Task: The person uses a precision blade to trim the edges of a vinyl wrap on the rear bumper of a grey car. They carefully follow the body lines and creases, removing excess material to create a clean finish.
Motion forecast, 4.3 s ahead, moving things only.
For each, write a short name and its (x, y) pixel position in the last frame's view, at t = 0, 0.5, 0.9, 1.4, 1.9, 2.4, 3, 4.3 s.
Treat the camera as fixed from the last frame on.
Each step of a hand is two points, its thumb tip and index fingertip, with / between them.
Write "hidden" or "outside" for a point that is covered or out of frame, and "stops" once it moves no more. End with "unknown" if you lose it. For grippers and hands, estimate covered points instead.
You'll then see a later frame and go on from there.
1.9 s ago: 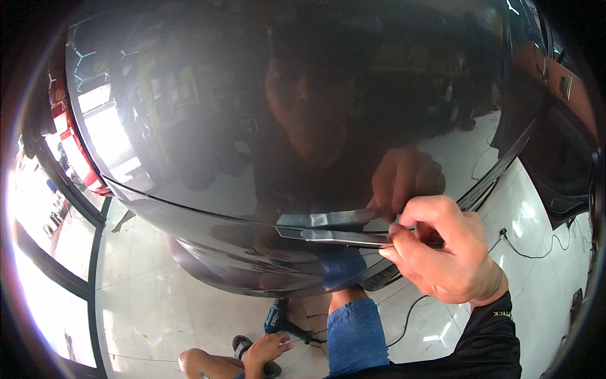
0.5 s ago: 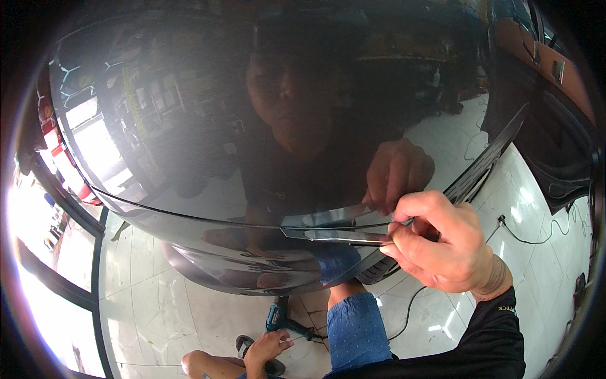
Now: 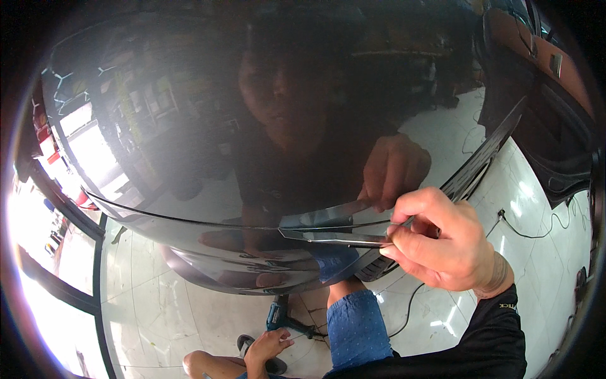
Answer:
metal precision knife: (339, 237) (348, 235) (356, 234) (352, 231) (356, 348) (297, 372) hidden hidden
silver tweezers: hidden hidden hidden outside outside (208, 367) (221, 369) (366, 283)
left hand: (292, 342)/(287, 336) (293, 341)/(288, 335) (293, 342)/(288, 335) (292, 343)/(287, 336) (184, 371)/(180, 365) (213, 365)/(209, 367) (218, 365)/(208, 360) (187, 317)/(188, 309)
right hand: (387, 253)/(401, 242) (394, 248)/(411, 241) (400, 244)/(416, 239) (398, 236)/(412, 230) (357, 351)/(371, 332) (323, 367)/(313, 367) outside (337, 301)/(339, 288)

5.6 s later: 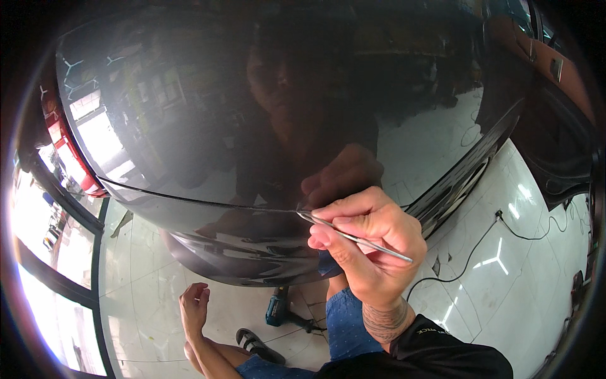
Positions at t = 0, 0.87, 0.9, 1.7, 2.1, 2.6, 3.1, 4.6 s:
silver tweezers: (355, 238) (358, 240) (356, 240) (353, 234) (353, 229) (341, 196) (206, 278) (406, 196)
left hand: (205, 292)/(205, 287) (207, 294)/(207, 288) (208, 294)/(207, 288) (209, 296)/(207, 289) (210, 294)/(208, 287) (208, 280)/(206, 272) (225, 222)/(217, 209) (57, 225)/(73, 219)
right hand: (318, 229)/(338, 225) (328, 234)/(344, 223) (326, 235)/(342, 223) (321, 230)/(333, 220) (322, 224)/(332, 219) (287, 205)/(325, 197) (161, 292)/(191, 274) (378, 213)/(390, 190)

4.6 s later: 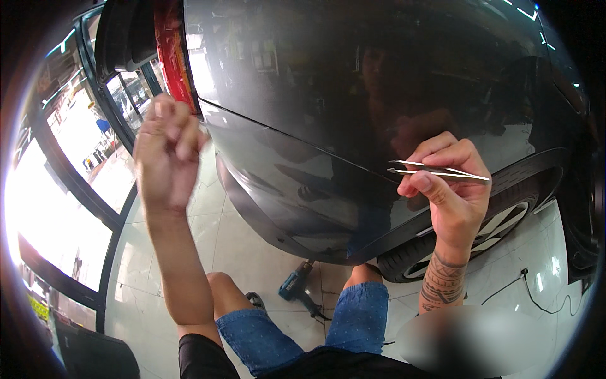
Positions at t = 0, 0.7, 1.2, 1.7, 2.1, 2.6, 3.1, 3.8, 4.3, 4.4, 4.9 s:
silver tweezers: (439, 171) (437, 172) (433, 173) (434, 170) (436, 167) (429, 164) (315, 167) (261, 140) (259, 138) (260, 136) (246, 124)
thin strip of excess vinyl: hidden hidden (188, 114) (190, 87) (183, 79) hidden hidden hidden hidden hidden hidden
left hand: (159, 107)/(176, 109) (237, 121)/(235, 118) (163, 90)/(173, 91) (138, 72)/(149, 69) (128, 64)/(136, 57) (121, 135)/(123, 128) (208, 287)/(211, 290) (229, 321)/(229, 326) (231, 323)/(232, 328) (231, 323)/(232, 327) (222, 313)/(222, 315)
right hand: (417, 175)/(428, 161) (411, 177)/(422, 163) (408, 175)/(422, 161) (410, 173)/(429, 160) (419, 170)/(437, 157) (418, 163)/(429, 152) (295, 161)/(305, 146) (243, 133)/(254, 129) (245, 129)/(255, 126) (247, 127)/(255, 124) (234, 117)/(240, 114)

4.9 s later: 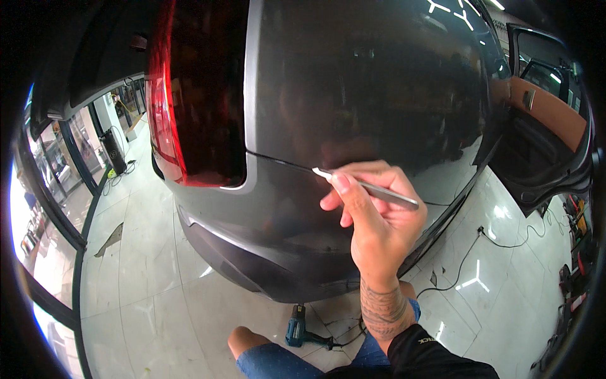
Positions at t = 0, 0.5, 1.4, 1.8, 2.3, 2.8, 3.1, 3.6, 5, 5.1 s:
silver tweezers: (366, 188) (357, 134) (427, 105) (444, 127) (427, 134) (443, 173) (419, 210) (409, 207) (415, 180) (423, 177)
left hand: outside (199, 262)/(200, 259) (215, 115)/(224, 118) (188, 110)/(196, 110) (159, 115)/(165, 112) (86, 249)/(86, 237) (162, 331)/(165, 336) outside (243, 261)/(243, 256) (292, 215)/(289, 204)
right hand: (341, 180)/(343, 176) (317, 130)/(319, 135) (364, 80)/(364, 89) (431, 120)/(413, 101) (401, 131)/(396, 113) (423, 174)/(425, 159) (400, 212)/(408, 200) (390, 206)/(398, 199) (403, 178)/(402, 171) (406, 176)/(408, 168)

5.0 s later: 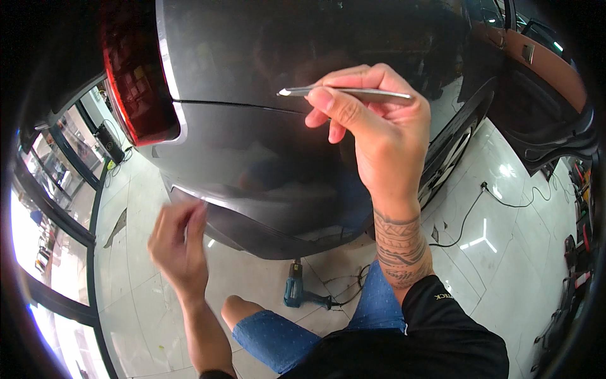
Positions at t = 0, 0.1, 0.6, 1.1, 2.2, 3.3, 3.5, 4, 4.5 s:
silver tweezers: (346, 94) (358, 88) (457, 127) (454, 140) (449, 122) (445, 222) (423, 239) (390, 256) (392, 250)
left hand: (199, 210)/(199, 206) (226, 154)/(223, 144) (226, 176)/(219, 182) (213, 300)/(202, 289) (206, 332)/(208, 333) (319, 174)/(350, 144) (330, 167)/(361, 139) (324, 147)/(330, 132) (351, 122)/(364, 113)
right hand: (324, 91)/(330, 86) (323, 85)/(331, 80) (413, 131)/(419, 122) (401, 160)/(410, 146) (399, 134)/(398, 130) (432, 228)/(429, 229) (410, 245)/(410, 246) (378, 262)/(378, 263) (382, 255)/(381, 258)

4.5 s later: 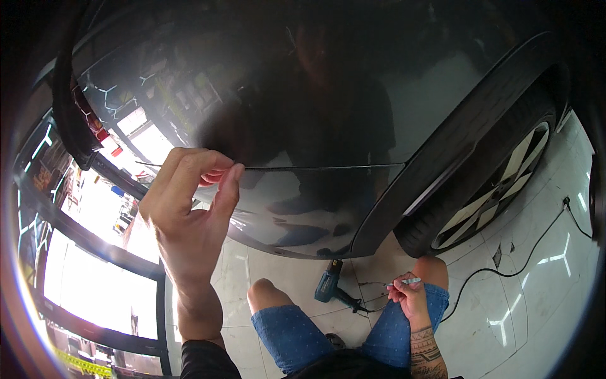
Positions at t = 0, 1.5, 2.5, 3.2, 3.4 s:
metal precision knife: hidden hidden hidden (433, 343) (316, 259)
silver tweezers: (402, 282) (349, 299) (246, 286) (238, 289) (236, 290)
left hand: (228, 171)/(226, 164) (288, 282)/(289, 265) (252, 285)/(251, 285) (269, 292)/(262, 280) (268, 273)/(258, 261)
right hand: (397, 282)/(399, 283) (361, 298)/(362, 293) outside (366, 322)/(372, 314) (309, 289)/(323, 273)

